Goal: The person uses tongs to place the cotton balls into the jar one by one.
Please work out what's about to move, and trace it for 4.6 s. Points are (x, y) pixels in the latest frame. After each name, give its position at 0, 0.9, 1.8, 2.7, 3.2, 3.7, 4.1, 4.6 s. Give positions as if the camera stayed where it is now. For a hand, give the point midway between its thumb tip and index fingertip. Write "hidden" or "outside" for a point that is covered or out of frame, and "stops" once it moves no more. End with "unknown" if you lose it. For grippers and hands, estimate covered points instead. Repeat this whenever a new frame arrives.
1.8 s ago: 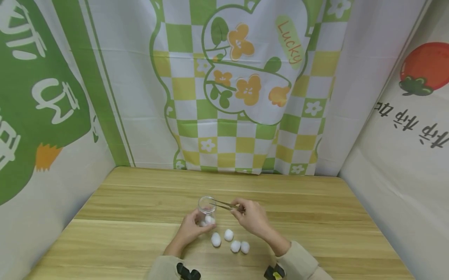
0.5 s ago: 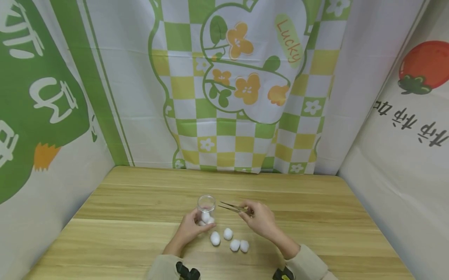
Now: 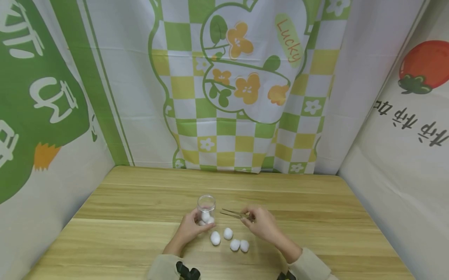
metal tongs: (237, 215) (236, 224) (233, 236) (230, 239) (229, 240) (230, 238) stops
right hand: (234, 216) (234, 226) (231, 237) (228, 239) (228, 239) (229, 239) stops

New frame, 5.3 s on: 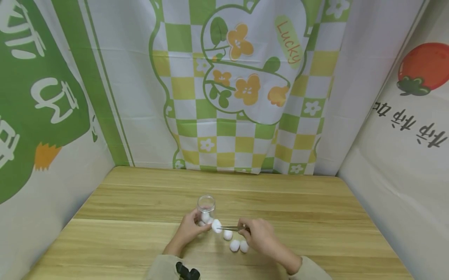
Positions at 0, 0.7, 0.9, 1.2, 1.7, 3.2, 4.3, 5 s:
metal tongs: (234, 228) (235, 221) (234, 217) (232, 214) (229, 207) (227, 204) (237, 210) (238, 216)
white cotton ball: (217, 226) (217, 217) (216, 213) (215, 210) (211, 203) hidden hidden hidden
right hand: (232, 230) (233, 222) (233, 218) (232, 216) (228, 209) (226, 206) (234, 212) (236, 218)

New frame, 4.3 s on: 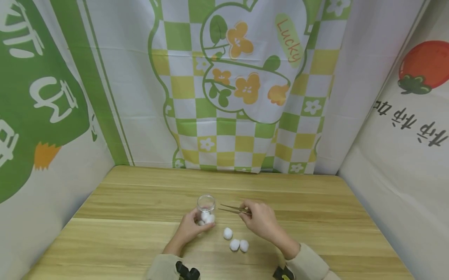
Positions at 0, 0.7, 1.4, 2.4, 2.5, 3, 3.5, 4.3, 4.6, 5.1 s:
metal tongs: (236, 209) (238, 215) (241, 223) (243, 233) (243, 233) (242, 233) (243, 228) (247, 217) (247, 215) (245, 209)
white cotton ball: (228, 233) (228, 233) (228, 233) (228, 233) (228, 233) (227, 233) (228, 227) (231, 214) (230, 212) (229, 205)
right hand: (234, 211) (236, 217) (239, 224) (240, 233) (240, 234) (240, 233) (240, 229) (245, 219) (244, 217) (243, 211)

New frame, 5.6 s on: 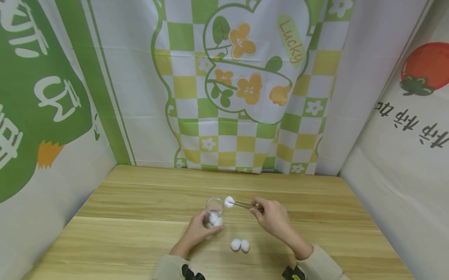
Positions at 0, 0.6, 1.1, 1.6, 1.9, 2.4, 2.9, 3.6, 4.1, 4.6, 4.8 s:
metal tongs: (246, 205) (237, 204) (234, 204) (234, 205) (234, 206) (239, 207) (244, 213) (250, 223) (257, 229) (260, 235) (259, 236)
white cotton ball: (229, 202) (220, 200) (218, 201) hidden hidden hidden hidden hidden hidden hidden hidden
right hand: (243, 207) (235, 206) (233, 207) (232, 208) (233, 209) (236, 209) (241, 214) (247, 222) (252, 227) (255, 233) (255, 235)

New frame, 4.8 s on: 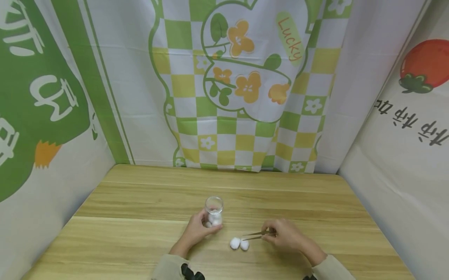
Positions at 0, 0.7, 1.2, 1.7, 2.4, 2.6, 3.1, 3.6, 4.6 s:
metal tongs: (258, 234) (261, 236) (262, 232) (259, 228) (254, 217) (252, 216) (248, 209) (244, 205) (235, 200)
white cotton ball: (244, 244) (246, 243) (246, 238) (242, 232) (236, 221) (235, 218) (229, 211) (226, 207) (217, 198)
right hand: (255, 233) (257, 236) (259, 232) (256, 227) (251, 218) (249, 216) (244, 211) (241, 207) (231, 200)

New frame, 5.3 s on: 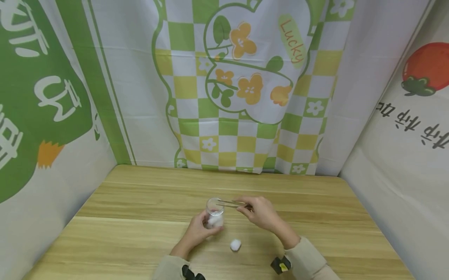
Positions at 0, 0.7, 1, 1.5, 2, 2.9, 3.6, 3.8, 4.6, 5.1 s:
metal tongs: (235, 204) (241, 207) (243, 207) (245, 215) (247, 222) (251, 231) (252, 237) (251, 240) (251, 238) (251, 233)
right hand: (229, 204) (234, 207) (235, 207) (238, 215) (241, 220) (244, 229) (246, 235) (245, 238) (246, 237) (245, 232)

